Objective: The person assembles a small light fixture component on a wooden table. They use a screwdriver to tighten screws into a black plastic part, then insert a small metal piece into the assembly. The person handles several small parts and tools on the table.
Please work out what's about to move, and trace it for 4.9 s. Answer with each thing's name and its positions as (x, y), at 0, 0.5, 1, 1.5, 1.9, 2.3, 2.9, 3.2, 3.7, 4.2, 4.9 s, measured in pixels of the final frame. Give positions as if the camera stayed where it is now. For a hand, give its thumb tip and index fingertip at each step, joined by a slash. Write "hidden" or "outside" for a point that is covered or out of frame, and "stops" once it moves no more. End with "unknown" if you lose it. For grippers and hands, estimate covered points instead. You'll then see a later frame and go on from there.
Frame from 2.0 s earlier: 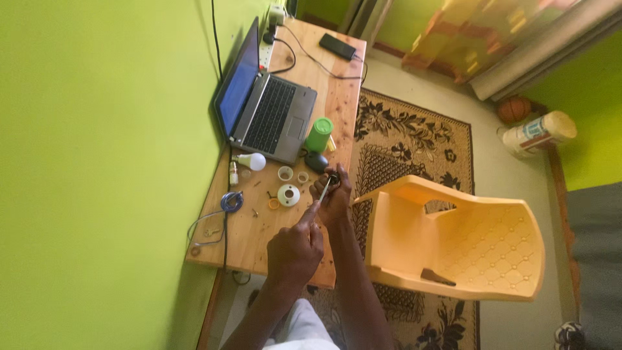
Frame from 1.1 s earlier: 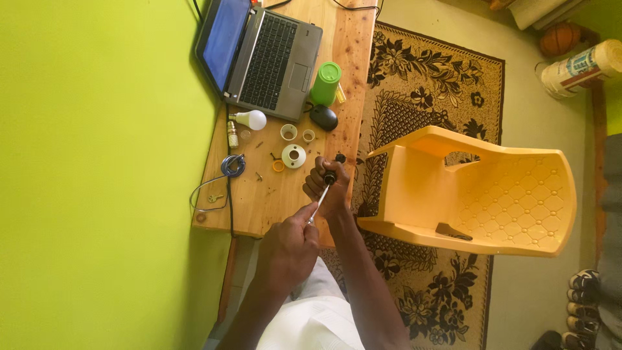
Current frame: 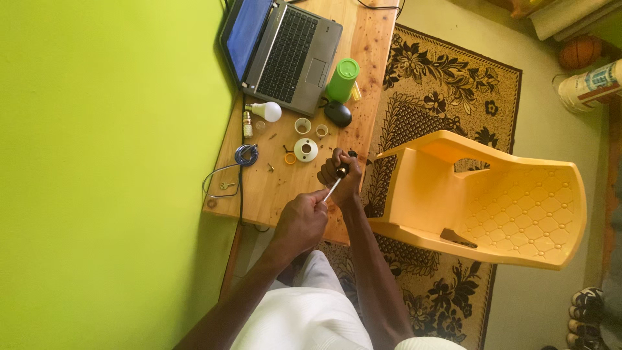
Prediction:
clear-handled screwdriver: (328, 195) (333, 185) (302, 175) (282, 200) (286, 197) (282, 201) (281, 186) (289, 176) (287, 173) (277, 173) (279, 173)
black plastic socket insert: (342, 171) (340, 171) (338, 163) (310, 183) (301, 178) (303, 181) (306, 178) (304, 178) (298, 177) (296, 177) (296, 182)
left hand: (324, 201)/(328, 187) (325, 207)/(326, 189) (291, 195)/(293, 170) (285, 210)/(279, 204) (285, 206)/(283, 200) (277, 208)/(276, 200) (289, 194)/(285, 189) (302, 180)/(303, 177) (287, 177)/(297, 183) (291, 182)/(292, 175) (294, 185)/(293, 180)
right hand: (344, 155)/(340, 164) (341, 156)/(336, 165) (347, 148)/(333, 156) (303, 186)/(308, 177) (295, 184)/(302, 169) (307, 191)/(317, 176) (306, 186)/(311, 178) (306, 187)/(310, 178) (301, 183)/(306, 175) (303, 180)/(302, 177) (306, 187)/(305, 177)

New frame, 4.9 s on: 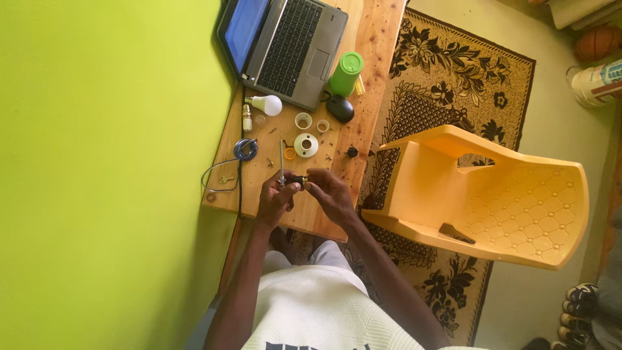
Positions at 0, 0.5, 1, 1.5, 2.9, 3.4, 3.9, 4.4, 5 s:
clear-handled screwdriver: (282, 171) (277, 171) (277, 182) (258, 180) (273, 179) (274, 173) stops
black plastic socket insert: (298, 181) (296, 185) (316, 180) (311, 186) (312, 188) stops
left hand: (296, 185)/(296, 179) (290, 180)/(295, 181) (280, 188)/(285, 186) (261, 181)/(255, 179) (274, 178)/(267, 171) (264, 160)/(269, 153) (269, 163)/(264, 159) (269, 171)/(264, 170) (308, 191)/(309, 185)
right hand: (309, 186)/(309, 175) (303, 188)/(304, 177) (314, 184)/(318, 180) (306, 193)/(311, 181) (315, 190)/(315, 183) (312, 196)/(314, 185) (311, 197)/(316, 186) (312, 194)/(317, 185) (325, 185)/(312, 184)

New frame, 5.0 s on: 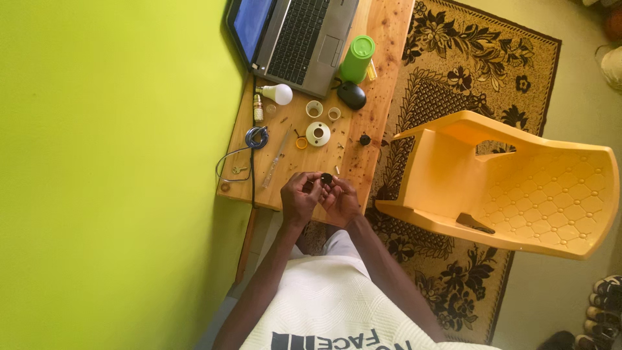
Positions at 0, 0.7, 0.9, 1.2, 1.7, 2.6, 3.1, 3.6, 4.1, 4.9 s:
black plastic socket insert: (327, 179) (331, 195) (327, 194) (326, 191) (323, 183) hidden hidden hidden (332, 171) (328, 164)
small brass screw: hidden (318, 176) (318, 173) (319, 172) (317, 166) (318, 155) (315, 157) (316, 155) (317, 159) (321, 164)
left hand: (318, 180)/(319, 175) (314, 177)/(312, 175) (314, 175)/(313, 172) (313, 173)/(317, 170) (310, 167)/(314, 165) (313, 158)/(319, 154) (313, 160)/(318, 159) (311, 162)/(311, 154) (311, 161)/(312, 156) (319, 169)/(318, 164)
right hand: (336, 176)/(322, 175) (333, 183)/(328, 185) (326, 174)/(320, 175) (326, 170)/(320, 173) (325, 165)/(320, 165) (325, 154)/(321, 154) (322, 155)/(318, 157) (323, 156)/(318, 156) (335, 151)/(321, 149) (338, 160)/(325, 150)

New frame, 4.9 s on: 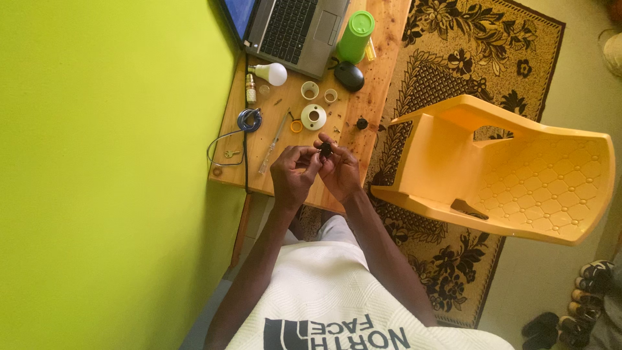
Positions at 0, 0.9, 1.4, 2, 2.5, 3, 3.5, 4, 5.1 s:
clear-handled screwdriver: (272, 146) (272, 146) (272, 146) (273, 137) (266, 138) (265, 156) (251, 170) (262, 157) (255, 151)
left hand: (317, 155)/(316, 151) (321, 167)/(315, 147) (317, 160)/(312, 147) (276, 158)/(267, 145) (265, 150)/(262, 144) (265, 164)/(261, 162) (260, 178)/(258, 178) (275, 161)/(273, 165) (265, 172)/(260, 156)
right hand: (336, 146)/(323, 135) (331, 152)/(316, 142) (324, 164)/(322, 155) (327, 178)/(326, 175) (325, 180)/(323, 178) (347, 139)/(349, 137) (345, 136)/(347, 133) (329, 181)/(330, 181) (352, 152)/(356, 148)

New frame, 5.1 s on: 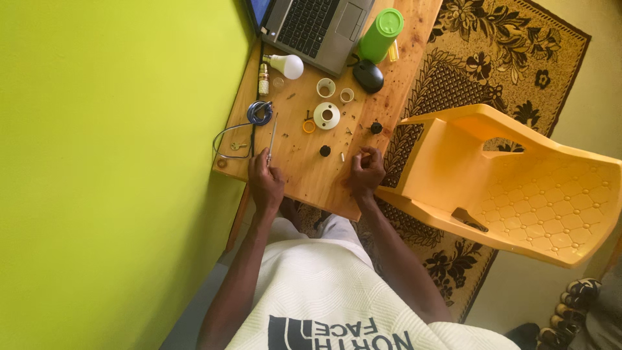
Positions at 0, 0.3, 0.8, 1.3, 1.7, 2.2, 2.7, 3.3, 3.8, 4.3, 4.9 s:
clear-handled screwdriver: (270, 151) (271, 149) (274, 152) (274, 152) (274, 152) (279, 152) (283, 151) (278, 148) (276, 145) (275, 148) (288, 152)
small brass pin: (291, 96) (291, 96) (291, 96) (291, 96) (291, 96) (291, 96) (291, 96) (291, 96) hidden hidden (346, 171)
left hand: (270, 166)/(266, 149) (271, 165)/(267, 146) (275, 164)/(268, 147) (276, 163)/(266, 144) (275, 166)/(267, 146) (280, 163)/(270, 142) (282, 162)/(270, 144) (280, 159)/(274, 145) (278, 158)/(273, 144) (276, 162)/(266, 143) (347, 178)/(345, 173)
right hand: (360, 153)/(364, 149) (360, 155)/(364, 154) (363, 156)/(365, 148) (361, 154)/(360, 150) (358, 154)/(360, 153) (365, 153)/(364, 152) (354, 136)/(361, 132) (337, 123)/(340, 118) (298, 106)/(298, 103) (329, 113)/(332, 114) (351, 171)/(346, 167)

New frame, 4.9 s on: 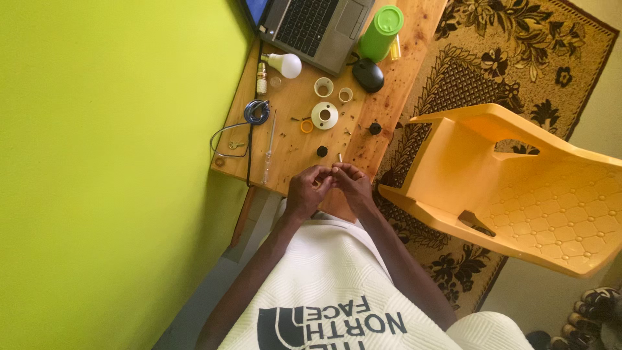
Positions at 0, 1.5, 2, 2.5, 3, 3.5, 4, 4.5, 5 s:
small brass pin: (331, 170) (319, 171) (307, 160) (311, 158) (313, 157) (326, 140) (331, 138) (339, 162) (328, 162)
left hand: (332, 177)/(330, 172) (316, 172)/(315, 171) (304, 162)/(304, 162) (306, 160)/(306, 155) (311, 159)/(310, 157) (329, 141)/(327, 138) (333, 139)/(331, 136) (344, 163)/(341, 161) (330, 162)/(329, 164)
right hand: (339, 170)/(335, 166) (335, 164)/(333, 165) (348, 130)/(352, 128) (365, 146)/(363, 149) (353, 164)/(355, 166) (350, 163)/(351, 163) (349, 163)/(351, 160) (341, 168)/(344, 164) (364, 137)/(375, 130)

